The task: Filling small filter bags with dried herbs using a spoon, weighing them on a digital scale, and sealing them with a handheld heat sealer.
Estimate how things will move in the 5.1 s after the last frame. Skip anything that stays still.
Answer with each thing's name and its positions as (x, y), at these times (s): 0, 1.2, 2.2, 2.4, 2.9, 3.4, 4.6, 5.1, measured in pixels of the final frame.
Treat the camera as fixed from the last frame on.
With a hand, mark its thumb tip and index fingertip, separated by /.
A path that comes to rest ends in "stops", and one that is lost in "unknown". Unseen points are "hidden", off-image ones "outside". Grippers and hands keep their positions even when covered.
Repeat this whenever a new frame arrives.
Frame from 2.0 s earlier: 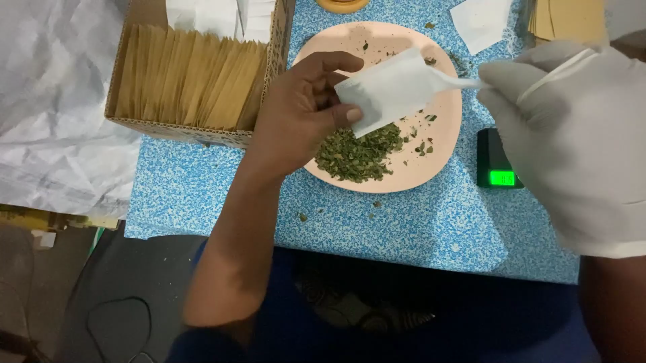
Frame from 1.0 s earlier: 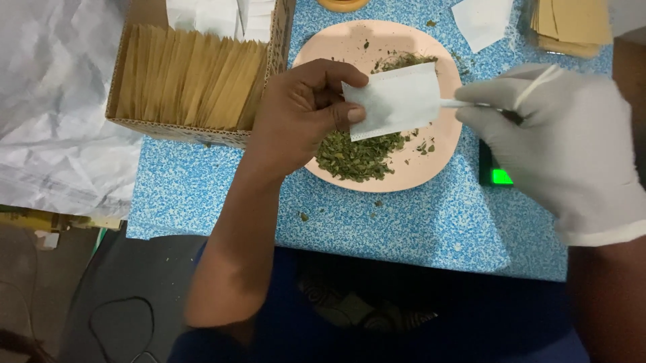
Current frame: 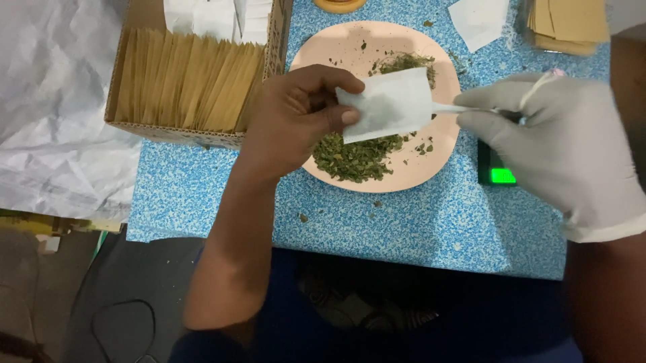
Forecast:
white filter bag: (386, 105) (380, 104) (377, 117) (375, 114) (366, 105) (335, 84) (397, 107) (399, 130)
white plastic spoon: (440, 108) (451, 103) (429, 121) (432, 120) (451, 108) (401, 124) (386, 107) (386, 107)
left hand: (357, 111)/(359, 90) (351, 110)/(358, 89) (374, 142)/(380, 90) (374, 140)/(379, 88) (369, 132)/(369, 72) (373, 90)/(359, 50) (425, 143)/(403, 65) (410, 166)/(443, 106)
right hand: (460, 113)/(458, 100) (481, 112)/(473, 103) (458, 130)/(448, 120) (461, 129)/(455, 117) (481, 118)/(474, 105) (415, 137)/(423, 134) (435, 108)/(439, 70) (408, 134)/(417, 89)

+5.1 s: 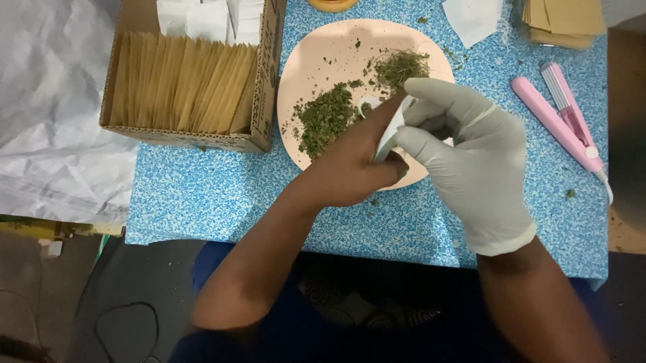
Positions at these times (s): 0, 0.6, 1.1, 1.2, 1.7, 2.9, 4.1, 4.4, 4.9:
white filter bag: (393, 129) (398, 148) (400, 133) (394, 127) (397, 129) (388, 133) (385, 130) (385, 131) (408, 149)
left hand: (404, 164)/(436, 104) (420, 175)/(430, 138) (409, 140)/(417, 134) (416, 132)/(416, 129) (410, 127)/(408, 116) (410, 132)/(401, 114) (406, 130)/(395, 110) (406, 130)/(395, 110) (428, 150)/(416, 126)
right hand: (401, 132)/(409, 88) (400, 136)/(414, 137) (404, 133)/(415, 117) (422, 128)/(434, 88) (552, 144)/(547, 119) (531, 155)/(520, 123) (544, 168)/(538, 139) (543, 170)/(532, 142) (494, 170)/(506, 134)

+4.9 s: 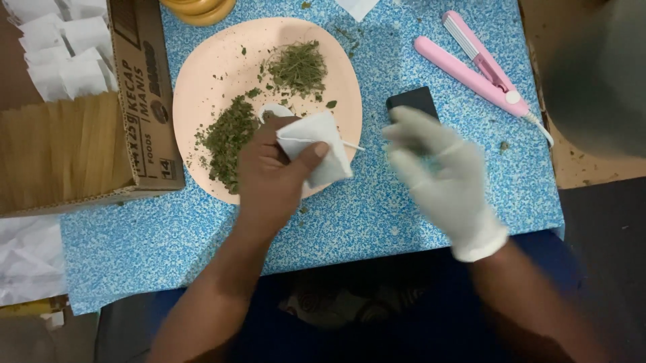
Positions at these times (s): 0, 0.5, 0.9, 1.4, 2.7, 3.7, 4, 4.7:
white filter bag: (317, 147) (341, 156) (381, 116) (415, 98) (410, 102) stops
left hand: (324, 147)/(309, 124) (352, 164)/(332, 131) (331, 151)/(323, 115) (313, 141)/(304, 107) (240, 111)/(221, 83) stops
right hand: (396, 150)/(393, 111) (373, 161)/(376, 114) (409, 125)/(420, 73) (444, 111)/(443, 62) (486, 86)/(492, 57) (486, 89)/(491, 59) stops

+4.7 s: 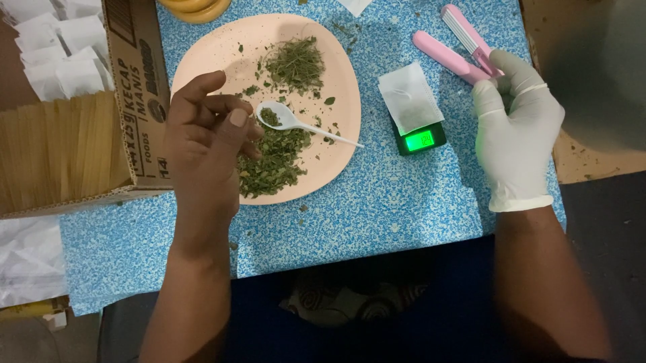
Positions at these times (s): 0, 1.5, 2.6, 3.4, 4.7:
white filter bag: (410, 98) (410, 98) (410, 100) (367, 142) (315, 137)
left hand: (240, 109)/(223, 80) (237, 111)/(222, 82) (238, 112)/(217, 80) (302, 138)/(296, 106) (296, 139)/(297, 129)
right hand: (486, 83)/(487, 54) (482, 86)/(482, 55) (432, 59)/(415, 31) (397, 114)/(388, 72) (443, 99)/(425, 62)

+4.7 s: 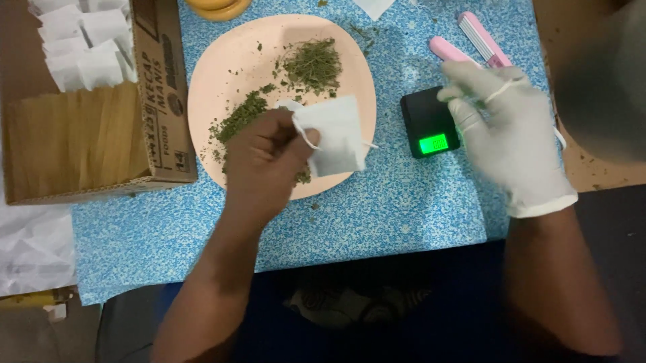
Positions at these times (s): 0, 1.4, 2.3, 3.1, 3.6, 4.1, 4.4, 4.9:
white filter bag: (332, 135) (316, 135) (315, 136) (316, 137) (327, 143) (350, 150) (358, 146) (355, 153)
left hand: (314, 136)/(315, 127) (300, 127)/(295, 124) (300, 125)/(298, 125) (302, 129)/(300, 126) (313, 134)/(312, 130) (333, 141)/(334, 136) (330, 151)/(331, 118) (326, 145)/(330, 128)
right hand: (459, 102)/(443, 65) (455, 121)/(428, 88) (463, 124)/(452, 77) (462, 136)/(443, 82) (452, 110)/(444, 66) (375, 153)/(377, 93) (382, 148)/(392, 91) (376, 156)/(381, 97)

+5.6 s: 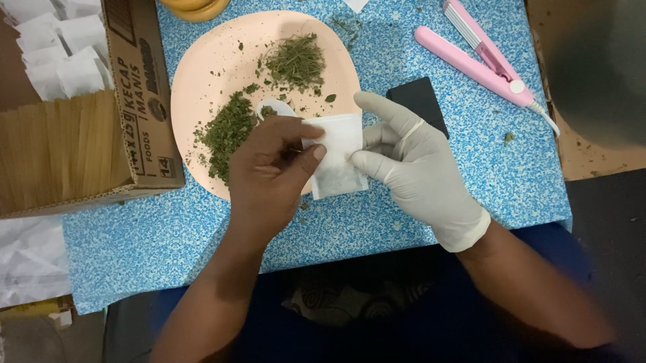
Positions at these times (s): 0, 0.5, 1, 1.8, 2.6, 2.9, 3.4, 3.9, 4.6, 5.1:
white filter bag: (336, 155) (333, 159) (351, 141) (421, 95) stops
left hand: (319, 147)/(317, 135) (333, 156)/(314, 109) (304, 144)/(294, 97) (277, 129)/(265, 86) (277, 128)/(264, 85) (277, 129)/(264, 85) (279, 131)/(265, 87) (280, 130)/(266, 86) (279, 129)/(264, 87) (261, 120)/(245, 80)
right hand: (356, 159)/(358, 98) (355, 160)/(354, 101) (373, 148)/(374, 83) (445, 98)/(426, 36) (479, 59)/(479, 24) (476, 59)/(471, 29) (476, 61)/(471, 28) (474, 59)/(470, 28) (471, 60)/(477, 27) (438, 62)/(416, 31)

